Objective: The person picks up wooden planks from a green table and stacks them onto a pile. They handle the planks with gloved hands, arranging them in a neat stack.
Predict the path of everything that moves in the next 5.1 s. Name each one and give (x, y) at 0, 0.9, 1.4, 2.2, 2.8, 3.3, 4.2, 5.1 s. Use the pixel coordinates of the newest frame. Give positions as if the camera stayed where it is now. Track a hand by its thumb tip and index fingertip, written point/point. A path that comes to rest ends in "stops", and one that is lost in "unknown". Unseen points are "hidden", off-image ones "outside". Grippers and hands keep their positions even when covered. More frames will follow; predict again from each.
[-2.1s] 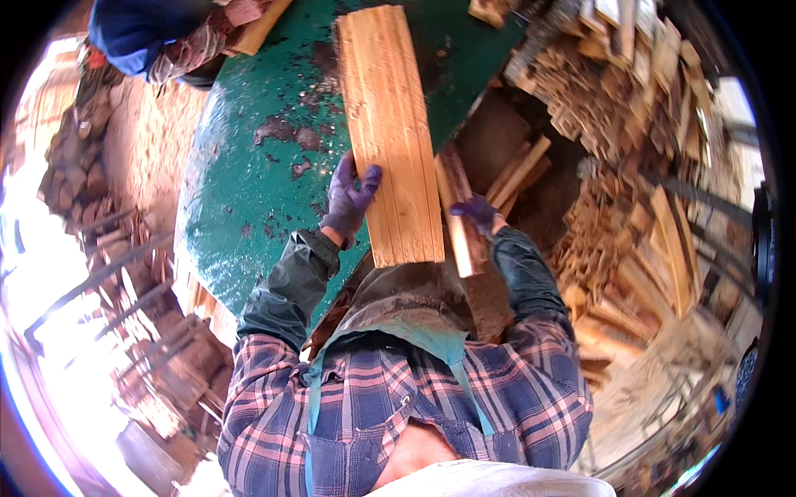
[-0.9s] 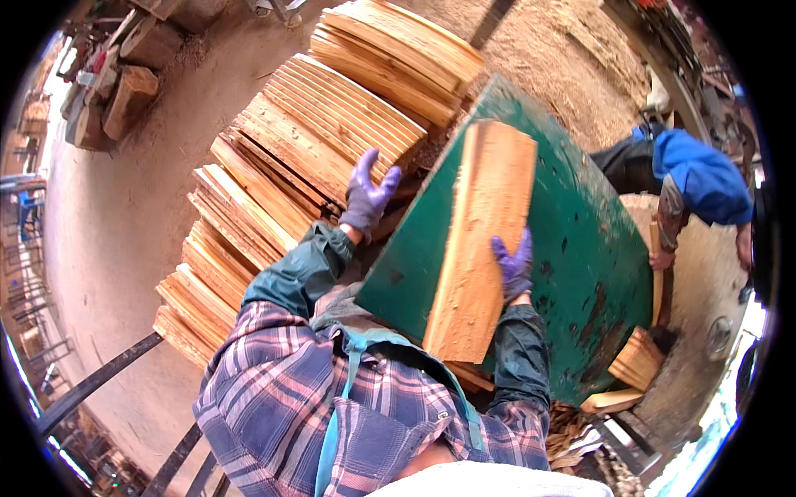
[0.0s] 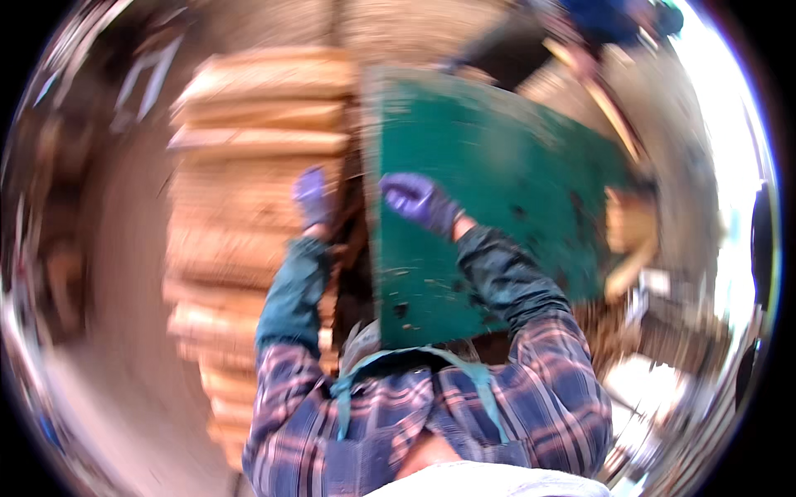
pale flat plank: hidden (594, 281) (650, 331) hidden hidden hidden hidden hidden
bundle of golden planks: (629, 221) (629, 221) (629, 221) (616, 243) (510, 223) (336, 219) (277, 157) hidden
bark-covered wood strip: hidden (659, 224) (659, 224) (641, 246) (525, 237) (292, 287) (253, 196) (669, 304)
left hand: (320, 177)/(316, 167) (591, 265)/(579, 271) (653, 314)/(653, 309) (589, 295)/(579, 285) (413, 216)/(372, 205) (342, 226)/(333, 206) (289, 190)/(296, 186) (592, 246)/(593, 238)
right hand: (389, 197)/(384, 180) (585, 298)/(575, 292) (639, 343)/(635, 333) (602, 237)/(598, 232) (517, 213)/(521, 202) (357, 177)/(348, 133) (324, 181)/(316, 159) (621, 314)/(615, 308)

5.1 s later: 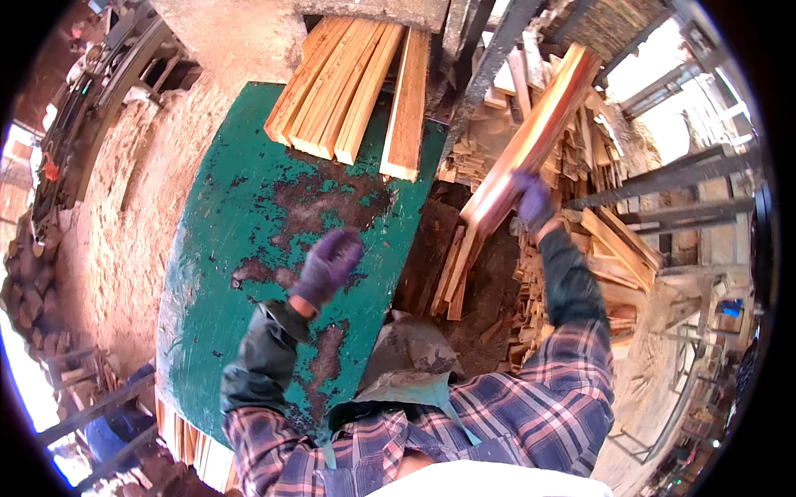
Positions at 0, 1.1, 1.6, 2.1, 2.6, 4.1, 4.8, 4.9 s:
wide bundle of sawn planks: (333, 87) (314, 174) (303, 194) (303, 194) (314, 192) (175, 427) (170, 445) (170, 445)
thick edge plank: (405, 106) (368, 175) (363, 306) (552, 172) hidden hidden hidden hidden
left hand: (357, 249)/(355, 232) (287, 238)/(275, 229) (378, 410)/(343, 372) (473, 303)/(461, 252) (257, 169)/(252, 155) (168, 472)/(162, 452) (138, 393)/(141, 385) (133, 393)/(133, 386)
right hand: (514, 179)/(505, 173) (378, 185)/(405, 170) (381, 326)/(371, 320) (548, 194)/(529, 178) (445, 148)/(436, 139) (150, 468)/(140, 437) (207, 415)/(202, 400) (241, 393)/(242, 381)

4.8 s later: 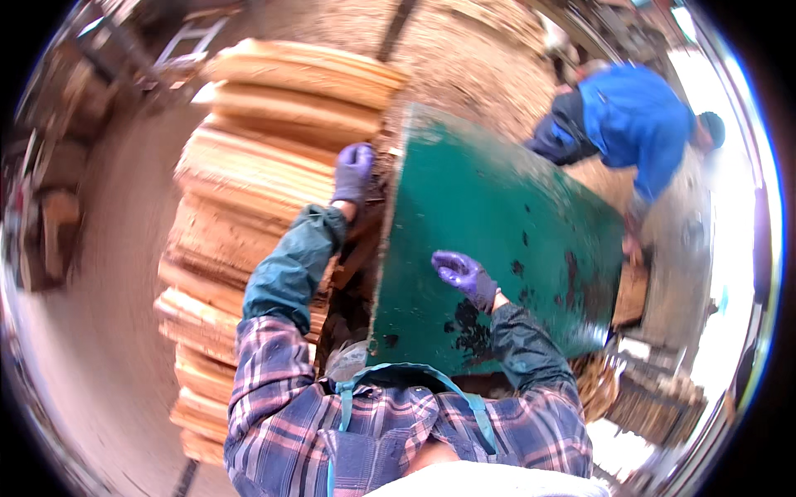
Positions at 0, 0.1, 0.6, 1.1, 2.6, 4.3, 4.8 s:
bark-edged offcut: hidden hidden (603, 274) (611, 238) hidden hidden hidden
bundle of bark-edged planks: (631, 293) (631, 293) (631, 293) (631, 293) (587, 187) (476, 220) (477, 218)
left hand: (369, 149)/(373, 150) (377, 146)/(379, 144) (489, 242)/(497, 216) (538, 248)/(540, 221) (575, 155)/(572, 131) (494, 306)/(452, 238) (493, 285)/(453, 222)
right hand: (443, 271)/(437, 255) (466, 293)/(458, 285) (580, 299)/(568, 294) (585, 242)/(576, 241) (595, 201)/(585, 202) (502, 260)/(491, 254) (514, 263)/(509, 250)

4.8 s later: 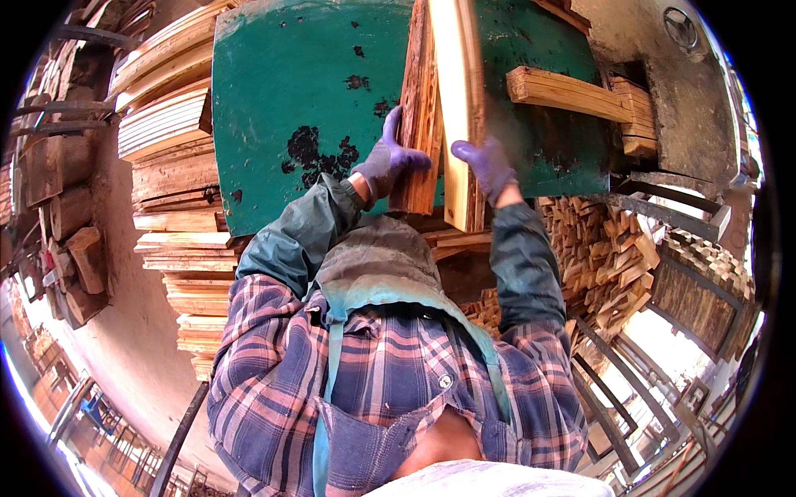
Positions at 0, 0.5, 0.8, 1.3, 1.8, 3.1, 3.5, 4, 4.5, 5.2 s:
bundle of bark-edged planks: (442, 112) (410, 116) (367, 116) (370, 121) (363, 118) hidden hidden hidden hidden hidden
reddish bark slab: hidden hidden (347, 102) (323, 114) (305, 66) (305, 66) (305, 66) (305, 66) hidden hidden
thin pale plank: hidden (446, 113) (410, 91) (410, 91) (410, 91) (410, 91) (411, 96) (361, 95) (351, 116) hidden
narrow bundle of planks: (570, 93) (570, 93) (570, 93) (570, 93) (570, 93) (570, 93) (583, 102) (493, 81) (390, 107) (217, 129)
left hand: (429, 161)/(404, 110) (347, 149)/(362, 142) (345, 169)/(331, 129) (309, 157)/(303, 127) (328, 128)/(328, 119) (564, 143)/(570, 138) (438, 158)/(410, 125) (353, 146)/(374, 135) (370, 167)/(361, 150) (274, 123)/(232, 102)
right hand: (455, 146)/(460, 139) (443, 147)/(440, 146) (355, 138)/(378, 141) (344, 140)/(397, 116) (332, 134)/(390, 106) (622, 262)/(619, 260) (529, 127)/(544, 88) (466, 99)/(501, 69) (371, 124)/(395, 77) (303, 90)/(311, 84)

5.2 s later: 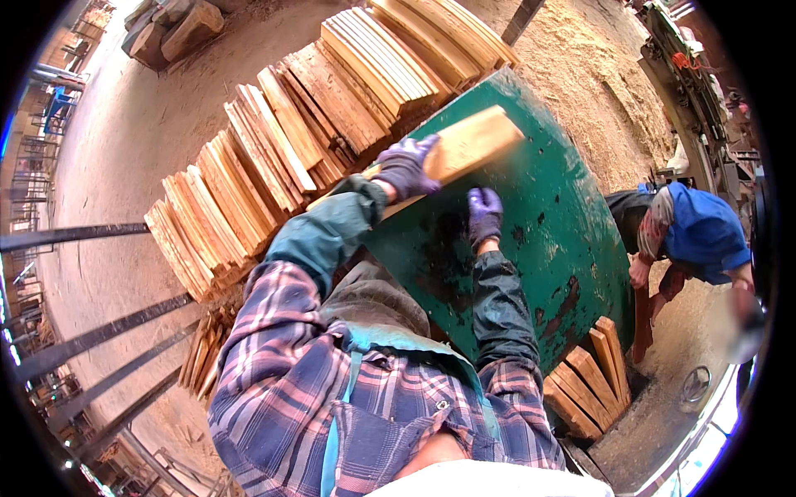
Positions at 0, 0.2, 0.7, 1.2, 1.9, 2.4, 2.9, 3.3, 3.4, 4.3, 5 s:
narrow bundle of planks: (429, 162) (386, 125) (411, 42) hidden hidden hidden hidden hidden hidden hidden hidden
staggered bundle of brown planks: (588, 383) (588, 383) (588, 383) (588, 383) (577, 360) (572, 355) (572, 355) (572, 355) (572, 355) (564, 354) (518, 268)
thick brown edge plank: hidden hidden hidden (586, 395) (560, 395) (555, 395) (553, 401) (504, 436) (502, 448) hidden hidden
left hand: (438, 188)/(433, 136) (404, 103)/(378, 86) (427, 40)/(387, 33) (505, 103)/(504, 88) (592, 328)/(597, 308) (530, 371)/(551, 368) (477, 384)/(498, 368) (497, 426)/(486, 424) (493, 440)/(490, 433) (555, 353)/(564, 326) (478, 230)/(475, 216)
right hand: (472, 188)/(477, 187) (497, 171)/(516, 161) (490, 177)/(508, 168) (485, 166)/(502, 161) (566, 383)/(552, 400) (516, 376)/(508, 385) (506, 384)/(497, 382) (432, 426)/(434, 421) (432, 428)/(435, 425) (577, 361)/(572, 354) (546, 283)/(551, 277)

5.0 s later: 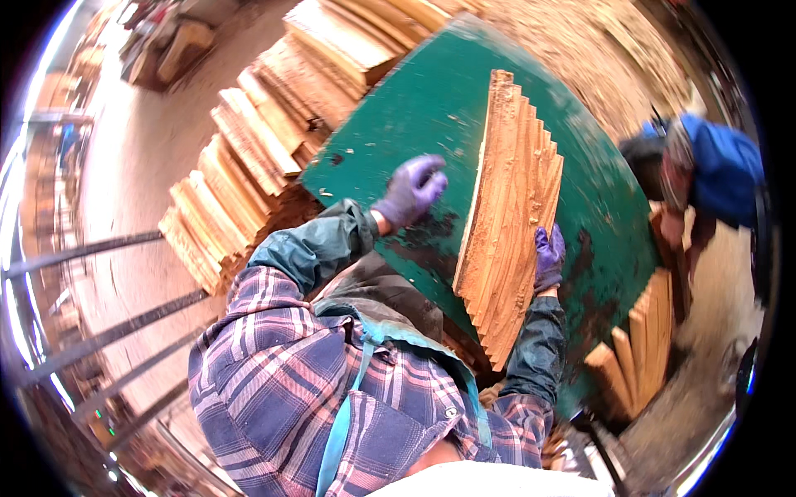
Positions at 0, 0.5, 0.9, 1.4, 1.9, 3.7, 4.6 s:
staggered bundle of brown planks: (510, 217) (418, 171) (392, 148) (320, 93) (311, 86) (311, 86) hidden
bundle of rough brown planks: (634, 348) (634, 348) (634, 348) (634, 348) (634, 348) (634, 348) (570, 279)
smooth pale plank: hidden hidden hidden hidden hidden (261, 109) (590, 151)
left hand: (442, 180)/(439, 166) (345, 141)/(341, 143) (337, 104)/(337, 97) (271, 72)/(277, 80) (287, 85)/(281, 94) (262, 132)/(266, 127) (603, 222)/(619, 210)
right hand: (540, 229)/(547, 223) (437, 147)/(444, 135) (415, 135)/(423, 121) (298, 54)/(309, 48) (411, 103)/(403, 118) (315, 128)/(317, 119) (567, 396)/(570, 405)

